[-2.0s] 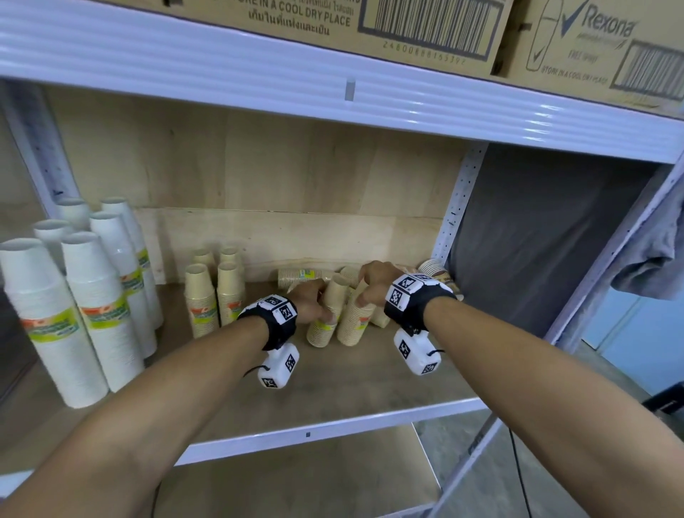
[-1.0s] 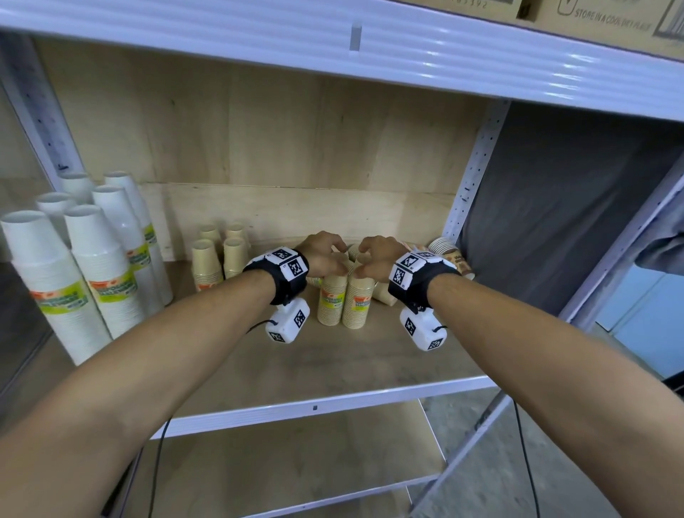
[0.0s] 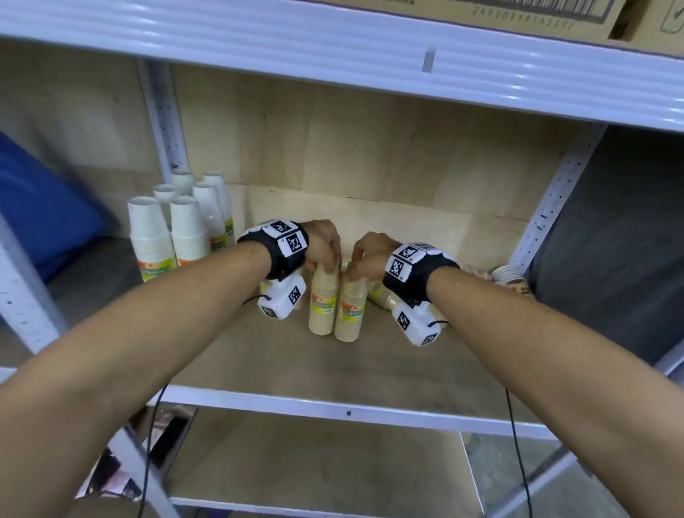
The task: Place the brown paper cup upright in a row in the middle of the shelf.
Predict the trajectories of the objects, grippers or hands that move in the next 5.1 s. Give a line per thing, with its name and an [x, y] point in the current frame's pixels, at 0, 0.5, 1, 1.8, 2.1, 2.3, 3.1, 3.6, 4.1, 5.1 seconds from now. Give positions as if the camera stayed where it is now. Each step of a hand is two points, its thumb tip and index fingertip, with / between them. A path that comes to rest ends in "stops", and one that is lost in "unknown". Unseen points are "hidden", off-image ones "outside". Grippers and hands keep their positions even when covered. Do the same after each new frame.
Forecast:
stack of plain brown paper cups: [324, 300] [265, 296] [259, 296] [274, 273] stops
stack of plain brown paper cups: [351, 308] [299, 298] [290, 297] [301, 316] stops
stack of plain brown paper cups: hidden hidden hidden [380, 290] [380, 290] [380, 290] [389, 298] [391, 294] [385, 274] [375, 293]
stack of plain brown paper cups: hidden hidden hidden [411, 273] [411, 273] [411, 273] [419, 261] [425, 263] [442, 268] [437, 292]
left hand: [331, 271]/[337, 262] [270, 271]/[277, 258] [265, 275]/[269, 260] [315, 230]/[319, 216] [363, 247]/[368, 232] [382, 273]/[389, 258] [387, 309]/[397, 293] [384, 306]/[392, 294] [392, 283]/[390, 264] [385, 276]/[387, 254]
right hand: [348, 276]/[360, 269] [293, 273]/[306, 260] [282, 274]/[295, 263] [357, 252]/[363, 238] [402, 264]/[406, 252] [413, 283]/[419, 267] [419, 315]/[427, 294] [420, 316]/[430, 296] [429, 290]/[436, 280] [398, 271]/[405, 260]

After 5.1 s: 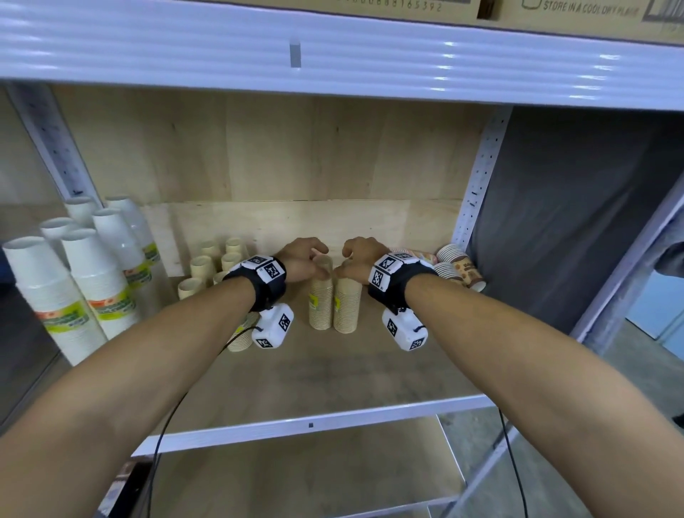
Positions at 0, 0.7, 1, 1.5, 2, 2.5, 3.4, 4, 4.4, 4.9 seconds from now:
stack of plain brown paper cups: [321, 296] [318, 301] [318, 301] [318, 302] [301, 318] [230, 343] [187, 347] [177, 312] stops
stack of plain brown paper cups: [346, 302] [342, 304] [343, 304] [344, 303] [337, 313] [270, 346] [224, 343] [240, 343] stops
left hand: [328, 278]/[327, 254] [330, 272]/[327, 259] [328, 270]/[329, 257] [329, 270]/[329, 261] [306, 284]/[312, 276] [226, 306]/[234, 298] [181, 315]/[191, 298] [252, 238]/[252, 225] [325, 238]/[326, 225] [339, 263]/[341, 246]
right hand: [339, 271]/[346, 258] [340, 273]/[346, 266] [338, 273]/[347, 263] [344, 273]/[344, 267] [332, 277]/[332, 271] [267, 304]/[261, 297] [220, 306]/[221, 298] [303, 239]/[303, 231] [367, 248]/[369, 238] [374, 271]/[381, 254]

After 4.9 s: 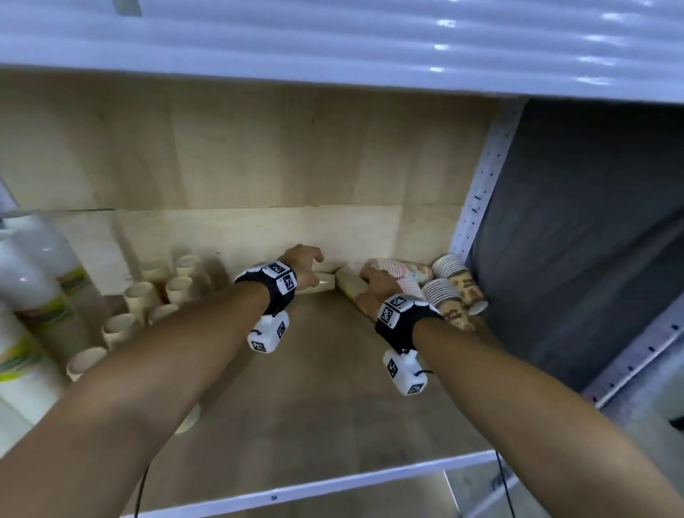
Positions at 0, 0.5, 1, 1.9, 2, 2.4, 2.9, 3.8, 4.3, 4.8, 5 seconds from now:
stack of plain brown paper cups: [316, 282] [311, 282] [310, 288] [311, 300] [314, 303] [309, 317] [309, 329] [309, 329] [305, 341] [253, 398] [211, 434]
stack of plain brown paper cups: [353, 285] [353, 285] [351, 288] [344, 312] [343, 317] [339, 325] [340, 326] [341, 326] [337, 335] [299, 381] [268, 405]
left hand: [316, 282]/[320, 259] [309, 288]/[310, 270] [307, 304]/[310, 279] [321, 300]/[313, 276] [322, 306]/[315, 279] [318, 319]/[308, 284] [318, 291]/[325, 276] [319, 289]/[323, 268] [313, 300]/[315, 283] [244, 337]/[254, 317] [198, 361]/[210, 333]
right hand: [358, 292]/[367, 270] [361, 294]/[367, 286] [357, 309]/[366, 287] [353, 289]/[351, 270] [347, 288]/[347, 269] [334, 295]/[332, 277] [340, 282]/[336, 270] [339, 285]/[338, 277] [332, 297]/[334, 284] [280, 349]/[285, 320] [244, 371]/[252, 338]

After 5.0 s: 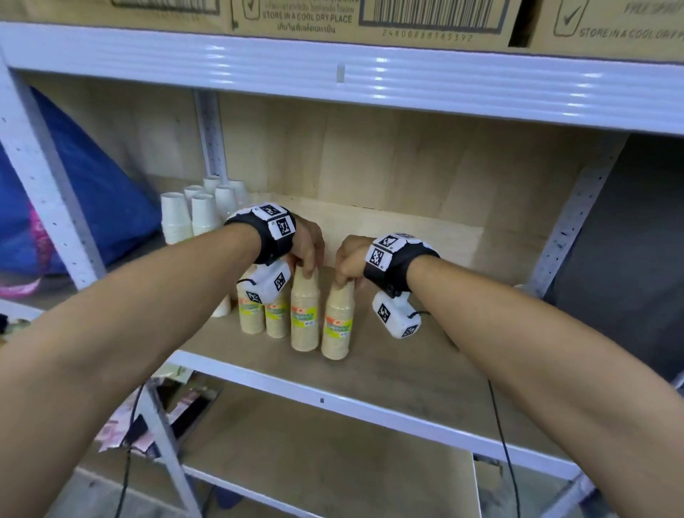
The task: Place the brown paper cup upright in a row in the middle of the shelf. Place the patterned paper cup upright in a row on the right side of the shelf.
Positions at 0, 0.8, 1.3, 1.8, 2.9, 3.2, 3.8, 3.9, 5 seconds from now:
stack of plain brown paper cups: [305, 310] [227, 316] [239, 318] stops
stack of plain brown paper cups: [339, 318] [263, 319] stops
stack of pink patterned paper cups: [471, 336] [471, 336] [471, 336] [471, 336] [469, 334] [468, 340] [470, 338] [471, 336] [397, 290]
stack of brown patterned paper cups: [501, 303] [501, 303] hidden hidden [506, 313] [508, 317] [509, 318] [508, 318] [440, 296]
left hand: [307, 274]/[317, 266] [228, 290]/[242, 276] [248, 268]/[258, 253] [335, 253]/[345, 241] [464, 326]/[486, 311] [468, 333]/[487, 324] [470, 343]/[493, 335] [469, 341]/[494, 334] [413, 276]/[419, 257]
right hand: [331, 289]/[340, 277] [255, 293]/[268, 279] [271, 273]/[282, 264] [366, 265]/[375, 258] [499, 299]/[513, 285] [511, 330]/[534, 313] [500, 342]/[534, 326] [503, 338]/[535, 328] [440, 276]/[451, 275]

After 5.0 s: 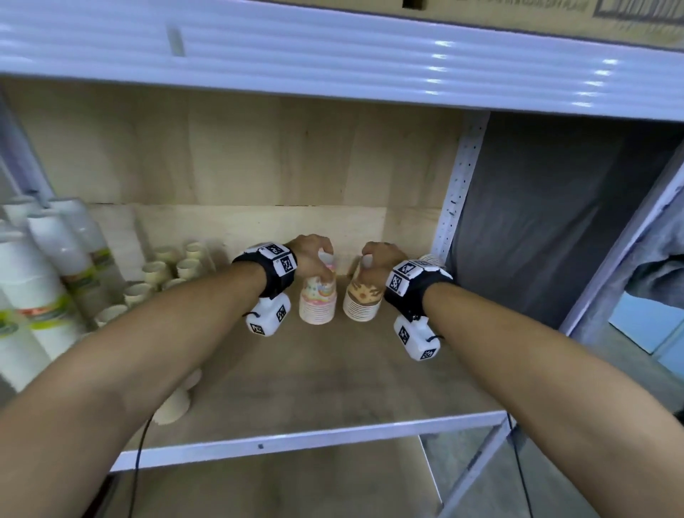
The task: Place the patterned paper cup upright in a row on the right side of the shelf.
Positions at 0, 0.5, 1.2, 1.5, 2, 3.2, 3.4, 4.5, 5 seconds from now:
stack of pink patterned paper cups: [317, 296] [253, 318] [254, 324] stops
stack of brown patterned paper cups: [363, 294] [297, 310] [298, 316] stops
stack of pink patterned paper cups: [388, 268] [388, 268] [388, 268] [388, 268] [388, 268] [395, 269] [394, 263] [361, 273] [362, 274]
stack of brown patterned paper cups: [439, 274] [439, 274] [439, 274] [439, 274] hidden [429, 274] [426, 269] [390, 275] [392, 275]
left hand: [331, 276]/[332, 254] [258, 297]/[265, 272] [256, 281]/[264, 262] [296, 260]/[297, 244] [366, 261]/[370, 243] [387, 283]/[390, 258] [385, 276]/[384, 251] [373, 284]/[349, 262] [362, 258]/[372, 236]
right hand: [358, 271]/[368, 265] [297, 288]/[298, 275] [283, 295]/[285, 265] [329, 281]/[329, 253] [403, 270]/[415, 258] [425, 293]/[446, 277] [426, 286]/[443, 271] [384, 270]/[388, 255] [392, 254]/[380, 240]

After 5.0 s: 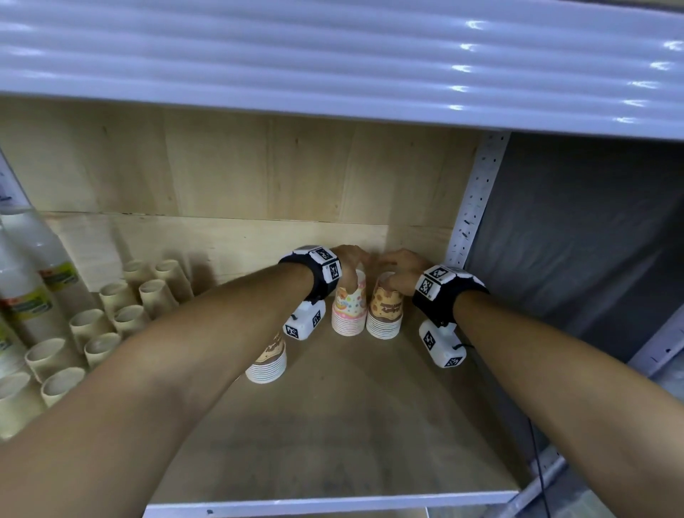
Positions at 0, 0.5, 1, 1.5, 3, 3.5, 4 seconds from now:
stack of brown patterned paper cups: [268, 361] [268, 361] [268, 361] [268, 361] [268, 361] [254, 352] [262, 353]
stack of pink patterned paper cups: [349, 304] [349, 305] [346, 290] [345, 291] hidden [337, 277] [337, 277]
stack of brown patterned paper cups: [385, 308] [385, 307] [382, 291] [378, 287] hidden [372, 285] [372, 285]
left hand: [352, 285]/[366, 259] [357, 279]/[367, 268] [356, 268]/[360, 256] [356, 272]/[354, 255] [225, 292]/[230, 273] unknown
right hand: [387, 281]/[376, 263] [387, 287]/[377, 270] [384, 271]/[373, 261] [377, 270]/[370, 265] [264, 295]/[267, 273] [258, 333]/[242, 302] [269, 328]/[252, 304]

